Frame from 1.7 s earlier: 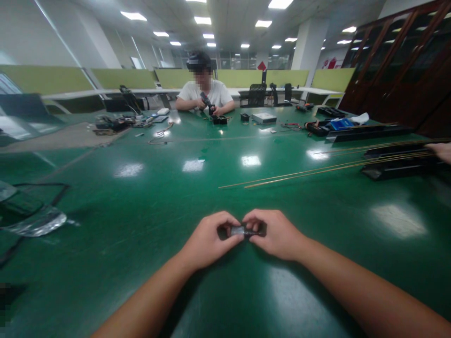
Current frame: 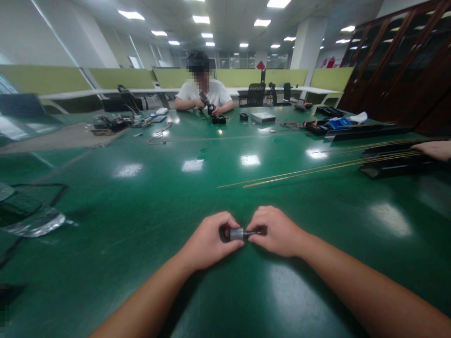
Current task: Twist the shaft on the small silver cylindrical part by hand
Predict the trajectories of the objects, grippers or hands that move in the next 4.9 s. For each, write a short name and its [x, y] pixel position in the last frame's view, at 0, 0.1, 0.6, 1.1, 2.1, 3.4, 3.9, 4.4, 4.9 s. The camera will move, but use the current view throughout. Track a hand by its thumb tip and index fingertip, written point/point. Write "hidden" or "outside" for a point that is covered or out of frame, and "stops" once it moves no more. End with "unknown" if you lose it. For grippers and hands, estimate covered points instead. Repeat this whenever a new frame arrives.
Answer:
right hand: [249, 239]/[246, 237] [250, 239]/[247, 237] [253, 239]/[249, 237] [255, 239]/[252, 236] [261, 239]/[257, 236] [267, 238]/[264, 235] [273, 237]/[269, 233] [269, 237]/[266, 234] [245, 238]/[244, 235]

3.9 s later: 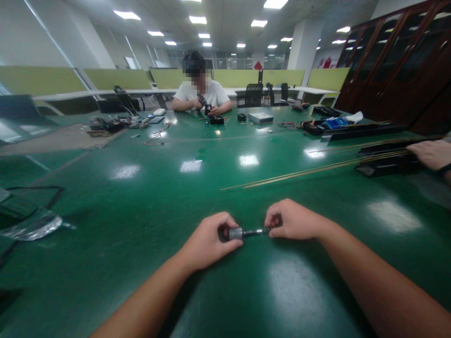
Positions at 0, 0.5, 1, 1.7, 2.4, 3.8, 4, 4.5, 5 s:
right hand: [271, 236]/[267, 232] [268, 236]/[264, 233] [244, 237]/[243, 234] [249, 240]/[246, 233] [246, 238]/[245, 235] [247, 239]/[246, 237] [249, 239]/[249, 236] [254, 238]/[253, 235] [257, 238]/[255, 235]

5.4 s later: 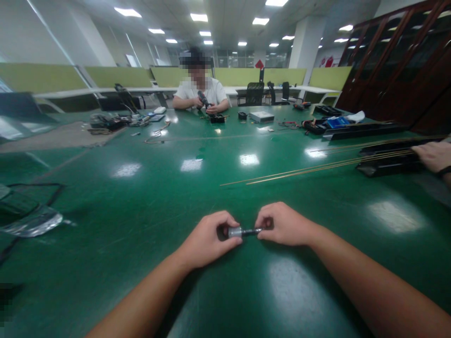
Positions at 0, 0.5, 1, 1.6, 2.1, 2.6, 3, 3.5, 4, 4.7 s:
right hand: [261, 236]/[259, 233] [270, 234]/[267, 229] [246, 239]/[245, 236] [245, 241]/[243, 233] [247, 238]/[245, 234] [248, 238]/[247, 235] [248, 238]/[248, 235] [250, 238]/[249, 236] [252, 238]/[252, 235] [258, 236]/[257, 234]

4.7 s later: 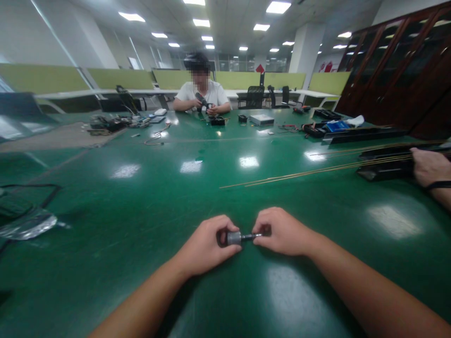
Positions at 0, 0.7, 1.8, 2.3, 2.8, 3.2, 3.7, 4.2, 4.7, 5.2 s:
right hand: [257, 241]/[256, 239] [261, 240]/[260, 237] [264, 239]/[263, 236] [246, 244]/[240, 234] [249, 247]/[245, 239] [248, 246]/[245, 242] [249, 245]/[248, 242] [248, 247]/[251, 244] [252, 246]/[252, 244] [255, 245]/[255, 243]

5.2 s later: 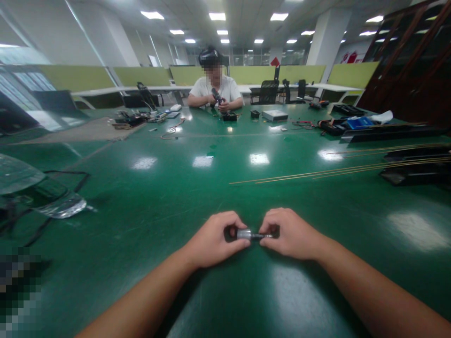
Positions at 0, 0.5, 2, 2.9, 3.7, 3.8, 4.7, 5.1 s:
right hand: [263, 243]/[263, 240] [267, 241]/[266, 240] [257, 241]/[258, 239] [256, 240]/[253, 237] [256, 241]/[256, 239] [256, 241]/[256, 239] [262, 241]/[262, 239] [264, 240]/[263, 238]

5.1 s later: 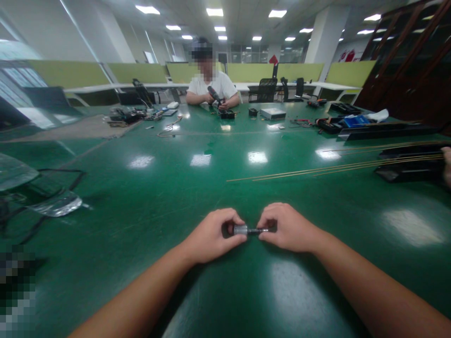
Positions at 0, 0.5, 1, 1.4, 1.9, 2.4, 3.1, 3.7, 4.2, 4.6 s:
right hand: [262, 236]/[260, 234] [265, 235]/[263, 234] [268, 235]/[266, 233] [270, 234]/[268, 232] [275, 233]/[273, 230] [261, 237]/[260, 234] [251, 240]/[249, 232] [252, 237]/[250, 233] stops

